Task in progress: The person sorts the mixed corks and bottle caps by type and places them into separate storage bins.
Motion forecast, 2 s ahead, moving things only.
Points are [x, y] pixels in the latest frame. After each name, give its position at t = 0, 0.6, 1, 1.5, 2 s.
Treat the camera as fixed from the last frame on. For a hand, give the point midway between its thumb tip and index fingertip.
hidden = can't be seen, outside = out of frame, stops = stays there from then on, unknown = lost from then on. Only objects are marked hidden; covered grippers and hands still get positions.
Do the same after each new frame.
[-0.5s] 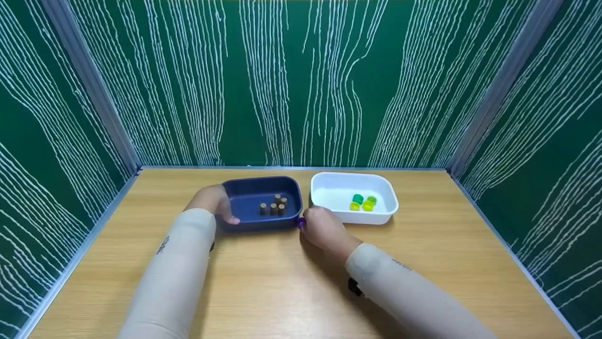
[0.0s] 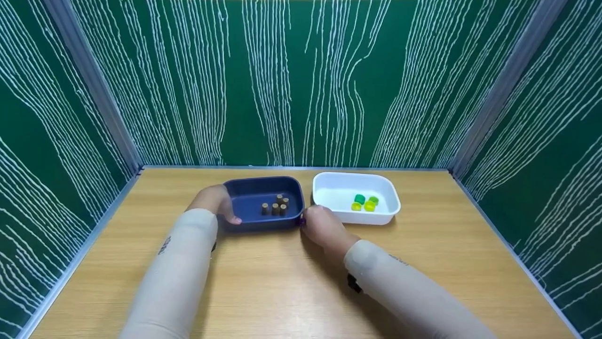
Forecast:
purple bottle cap: [302, 222] [308, 222] [318, 202] [333, 190] [340, 203]
right hand: [317, 222] [322, 220] [328, 203] [342, 191] [351, 202]

